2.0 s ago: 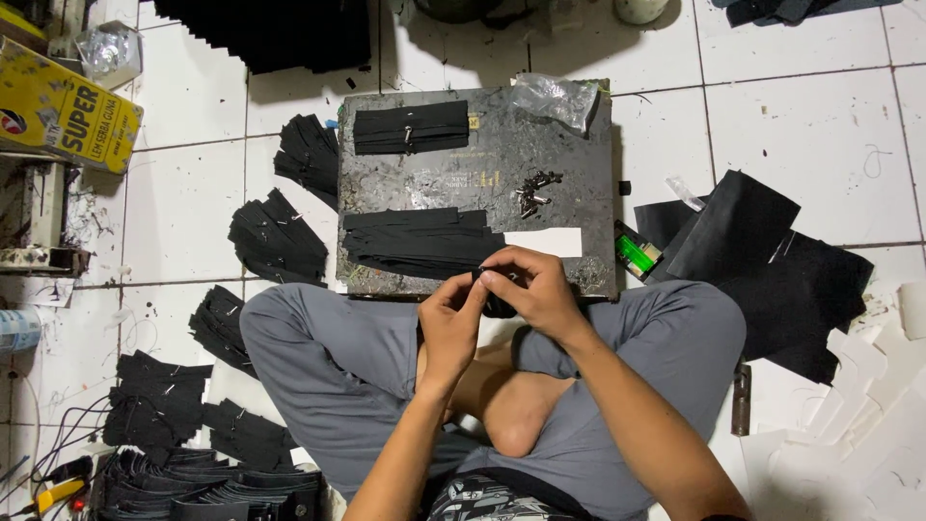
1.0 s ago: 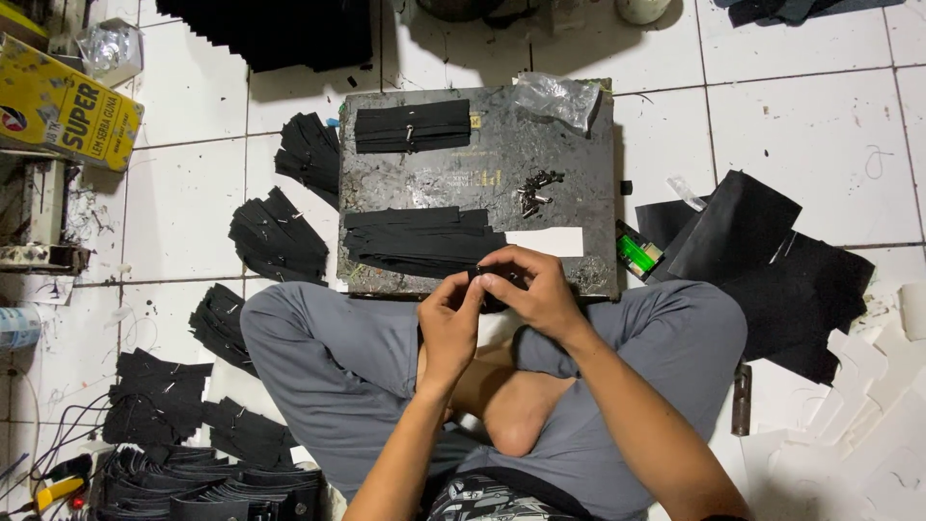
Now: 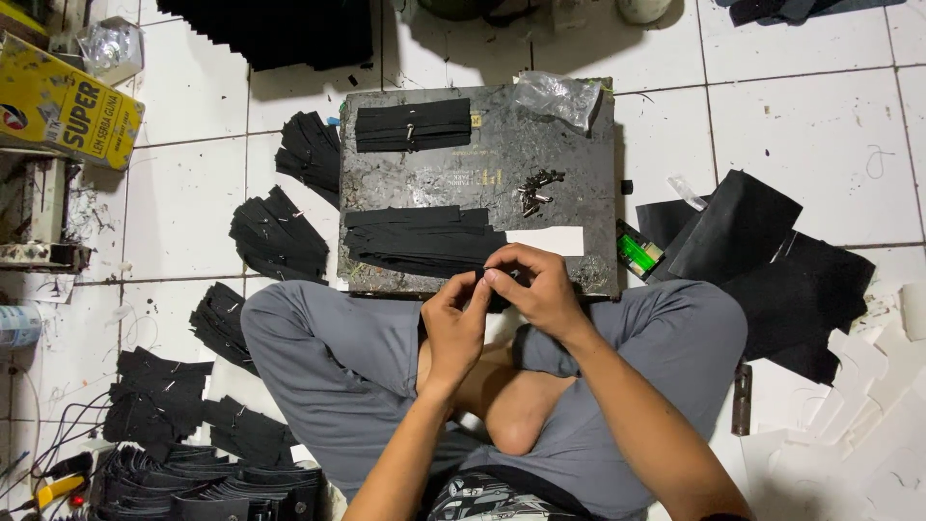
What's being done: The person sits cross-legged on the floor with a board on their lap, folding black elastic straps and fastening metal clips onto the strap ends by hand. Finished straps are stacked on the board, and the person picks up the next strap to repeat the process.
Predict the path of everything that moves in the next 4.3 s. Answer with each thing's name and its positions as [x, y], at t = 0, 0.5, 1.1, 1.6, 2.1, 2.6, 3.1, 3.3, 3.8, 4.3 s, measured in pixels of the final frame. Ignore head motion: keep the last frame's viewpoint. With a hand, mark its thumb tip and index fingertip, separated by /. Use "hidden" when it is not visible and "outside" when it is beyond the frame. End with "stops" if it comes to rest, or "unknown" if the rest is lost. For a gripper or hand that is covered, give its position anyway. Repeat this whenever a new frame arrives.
left hand: [486, 279]/[490, 278] [486, 280]/[490, 277] [485, 278]/[491, 274] [486, 284]/[492, 279] [476, 269]/[477, 268] [446, 255]/[444, 251] [444, 256]/[442, 257] [429, 256]/[429, 255] [451, 264]/[452, 283] [443, 262]/[444, 275]

